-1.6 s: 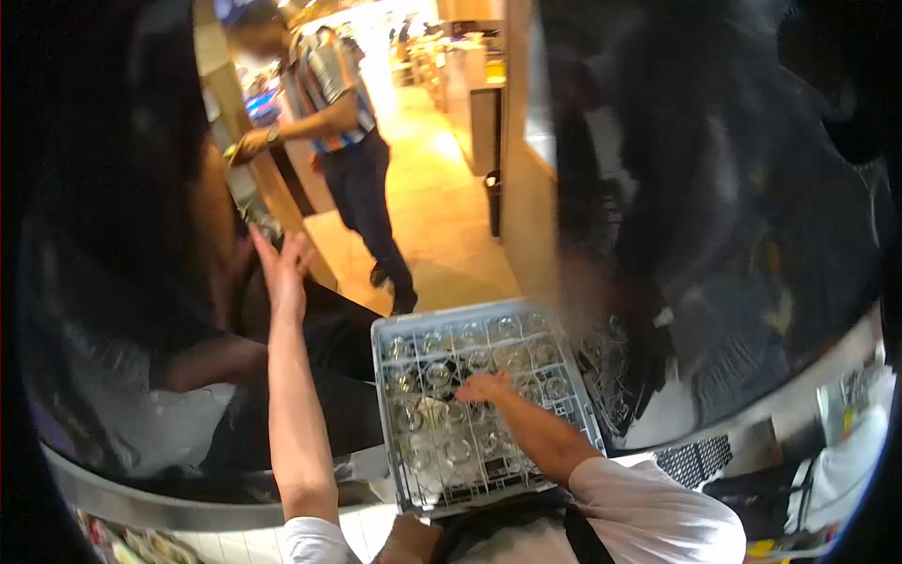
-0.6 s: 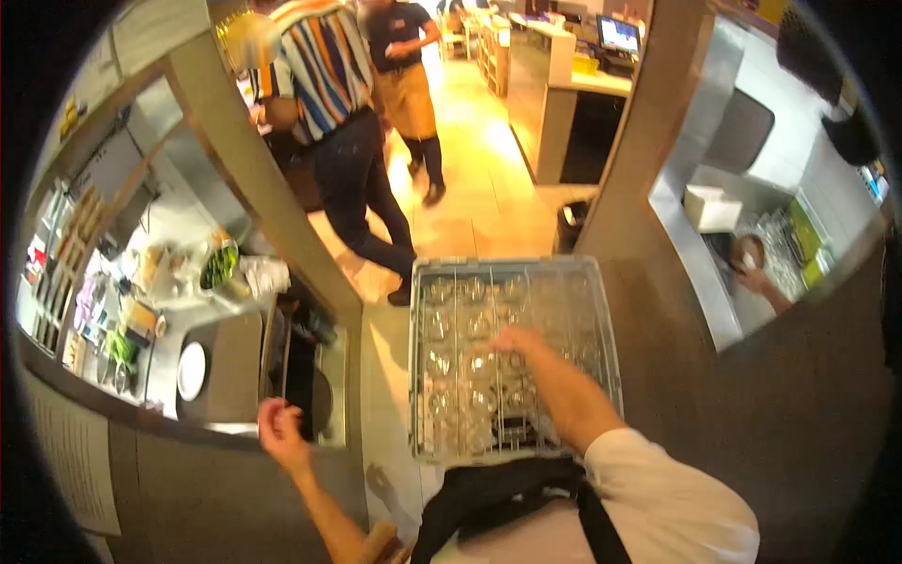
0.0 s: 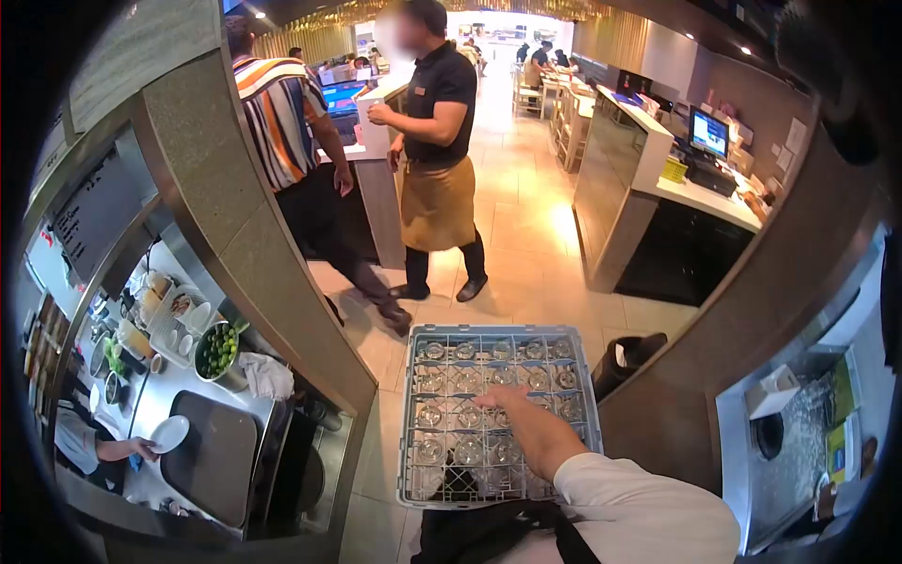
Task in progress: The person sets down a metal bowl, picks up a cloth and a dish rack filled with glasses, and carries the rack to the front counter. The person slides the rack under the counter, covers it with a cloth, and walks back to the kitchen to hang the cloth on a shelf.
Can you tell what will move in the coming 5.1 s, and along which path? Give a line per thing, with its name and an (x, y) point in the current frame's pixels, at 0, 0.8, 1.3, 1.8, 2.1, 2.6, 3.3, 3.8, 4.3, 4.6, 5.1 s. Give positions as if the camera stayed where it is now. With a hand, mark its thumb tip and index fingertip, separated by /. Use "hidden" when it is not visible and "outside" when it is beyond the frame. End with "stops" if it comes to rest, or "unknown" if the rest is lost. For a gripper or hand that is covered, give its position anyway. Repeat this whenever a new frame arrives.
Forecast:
gray dish rack of glasses: (496, 412) (442, 268) (390, 235) (353, 232) (329, 237) (293, 236) (275, 238) (267, 245) (264, 250) stops
left hand: (408, 543)/(409, 541) (355, 367)/(353, 367) (347, 307)/(348, 319) (353, 297)/(348, 302) (344, 299)/(343, 302) (316, 285)/(313, 288) (298, 274)/(296, 276) (290, 275)/(290, 279) (289, 281)/(287, 286) stops
right hand: (475, 405)/(494, 393) (426, 263)/(438, 260) (373, 233)/(383, 229) (337, 233)/(344, 230) (316, 236)/(318, 234) (280, 237)/(283, 237) (264, 240)/(267, 240) (259, 243)/(261, 247) (254, 248)/(257, 252) stops

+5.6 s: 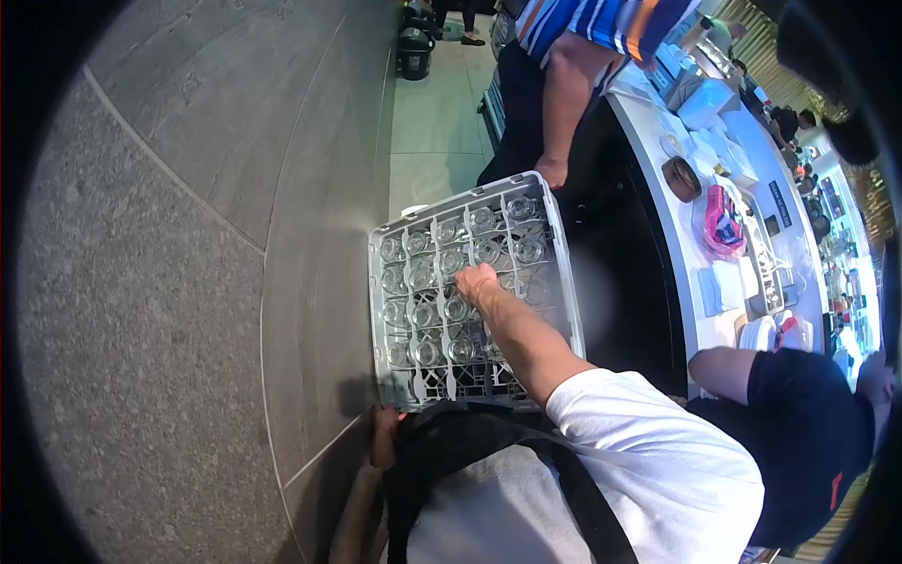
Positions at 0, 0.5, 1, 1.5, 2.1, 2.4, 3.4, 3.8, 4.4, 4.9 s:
gray dish rack of glasses: (472, 293) (474, 291) (484, 281) (510, 249) (497, 224) (486, 214) (444, 161) (444, 158) (445, 155) (440, 161)
left hand: (393, 399)/(389, 393) (393, 400)/(392, 397) (395, 410)/(396, 410) (359, 332)/(349, 322) (429, 340)/(426, 344) (449, 331)/(438, 332) (409, 246)/(408, 247) (401, 240)/(406, 239) stops
right hand: (462, 285)/(464, 285) (457, 284)/(466, 281) (454, 276)/(473, 277) (482, 248)/(495, 249) (478, 217)/(490, 219) (463, 203)/(476, 203) (422, 151)/(425, 151) (426, 152)/(425, 153) (419, 147)/(429, 146) (424, 152)/(438, 153)

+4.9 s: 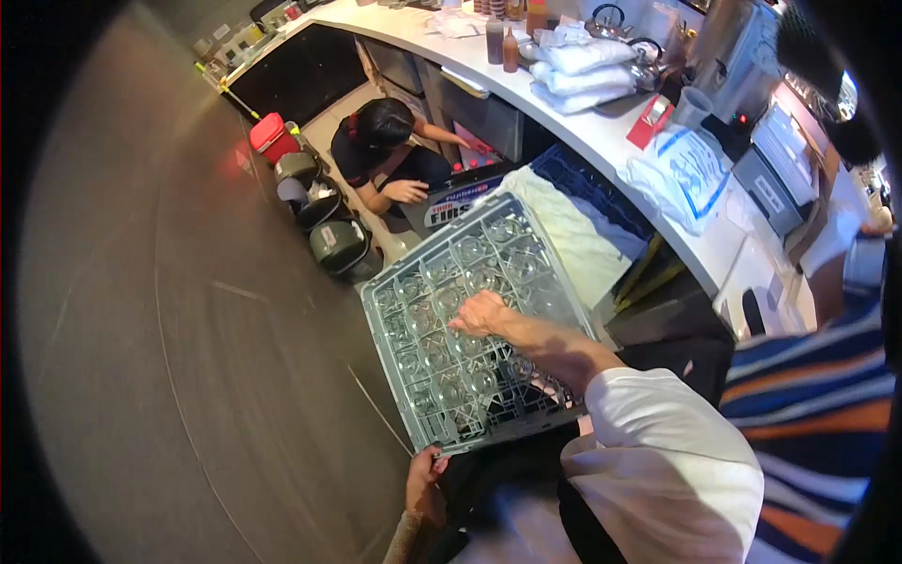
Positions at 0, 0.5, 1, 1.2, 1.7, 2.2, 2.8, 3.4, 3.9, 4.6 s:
gray dish rack of glasses: (478, 321) (513, 309) (526, 301) (533, 304) (527, 292) (520, 269) (530, 254) (539, 242) (524, 238) (538, 237)
white cloth: (571, 237) (571, 237) (571, 237) (504, 178) (426, 145) (277, 199) hidden hidden hidden (513, 265)
left hand: (438, 448)/(438, 445) (358, 265)/(358, 270) (474, 200)/(470, 195) (481, 206)/(477, 205) (382, 160)/(383, 154) (253, 185)/(259, 188) (463, 251)/(454, 254) (477, 213)/(470, 219) (471, 206)/(469, 211) (469, 211)/(462, 216)
right hand: (455, 323)/(477, 317) (492, 294)/(515, 302) (530, 279)/(544, 300) (535, 283)/(545, 305) (532, 265)/(545, 286) (526, 235)/(540, 251) (557, 206)/(570, 224) (575, 200)/(585, 206) (568, 203)/(574, 207) (543, 310)/(568, 319)

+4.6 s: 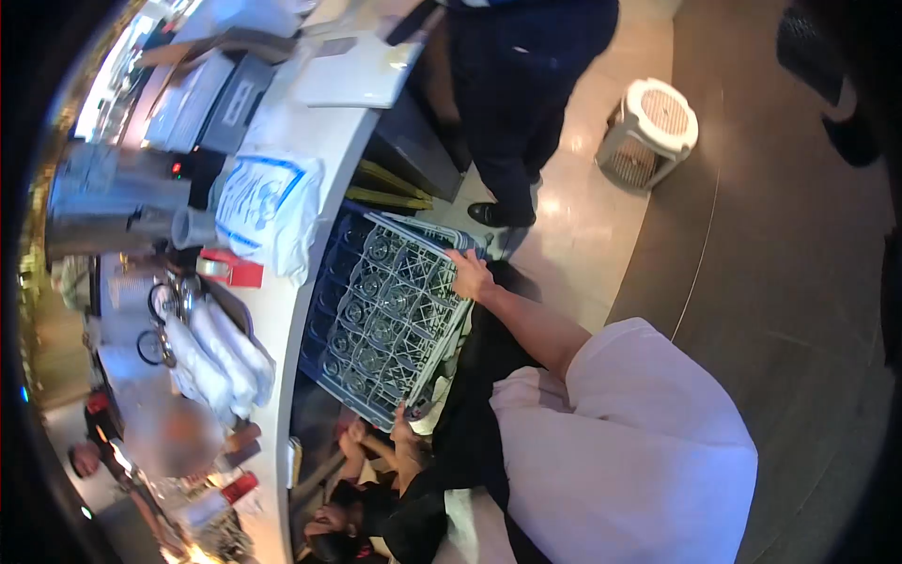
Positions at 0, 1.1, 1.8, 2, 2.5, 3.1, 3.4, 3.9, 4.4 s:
white cloth: (441, 388) hidden (417, 387) (387, 434) (395, 446) (345, 463) (334, 492) (326, 463) (431, 414)
left hand: (402, 401)/(410, 401) (389, 401)/(372, 425) (391, 392)/(382, 392) (340, 444)/(335, 425) (368, 481)/(338, 457) (247, 513)/(237, 469) (285, 530)/(255, 524) (277, 523)/(263, 527) (355, 492)/(351, 489)
right hand: (458, 283)/(453, 251) (440, 243)/(433, 230) (411, 271)/(399, 253) (408, 385)/(381, 366) (398, 433)/(400, 417) (377, 437)/(364, 432) (331, 438)/(337, 432) (350, 423)/(319, 397) (397, 285)/(406, 284)

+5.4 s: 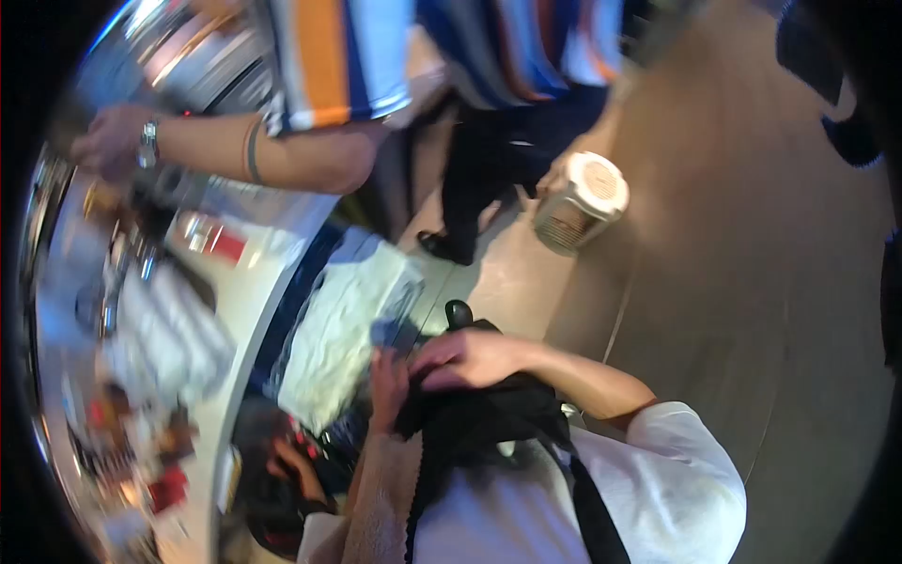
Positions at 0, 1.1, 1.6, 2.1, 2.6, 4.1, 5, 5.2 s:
brown towel: (378, 501) (563, 164) (611, 56) (613, 45) (626, 17) (657, 28) (735, 55) (741, 79)
left hand: (406, 366)/(399, 350) (548, 203)/(549, 189) (582, 71)/(588, 76) (601, 44)/(601, 53) (617, 19)/(621, 25) (650, 22)/(649, 25) (722, 51)/(722, 54) (729, 79)/(728, 84)
right hand: (432, 386)/(416, 373) (579, 200)/(569, 180) (632, 104)/(629, 99) (624, 77)/(623, 80) (621, 34)/(615, 40) (660, 44)/(659, 50) (727, 59)/(729, 63) (731, 74)/(730, 75)

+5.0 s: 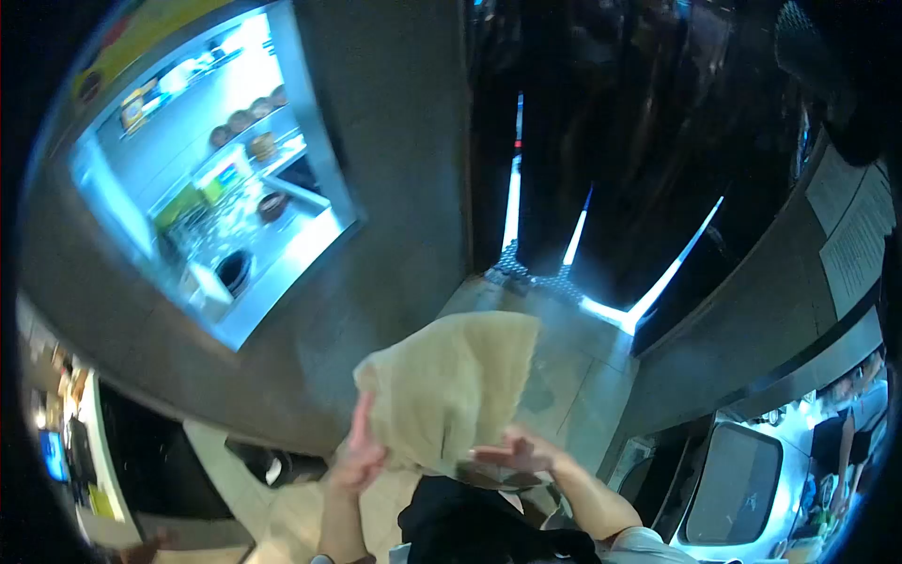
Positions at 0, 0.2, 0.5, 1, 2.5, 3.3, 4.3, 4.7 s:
brown towel: (448, 392) (488, 308) (565, 247) (626, 130) (734, 127) (803, 110) (802, 122) (802, 126)
black plastic strip curtain: (620, 148) (620, 148) (620, 148) (644, 131) hidden hidden hidden hidden
left hand: (380, 446)/(367, 395) (482, 356)/(477, 345) (566, 247)/(571, 240) (623, 121)/(622, 115) (717, 112)/(722, 113) (800, 84)/(798, 79) unknown
right hand: (473, 452)/(470, 413) (488, 365)/(483, 365) (608, 230)/(612, 223) (633, 94)/(635, 94) (738, 135)/(737, 135) (810, 79)/(814, 79) unknown

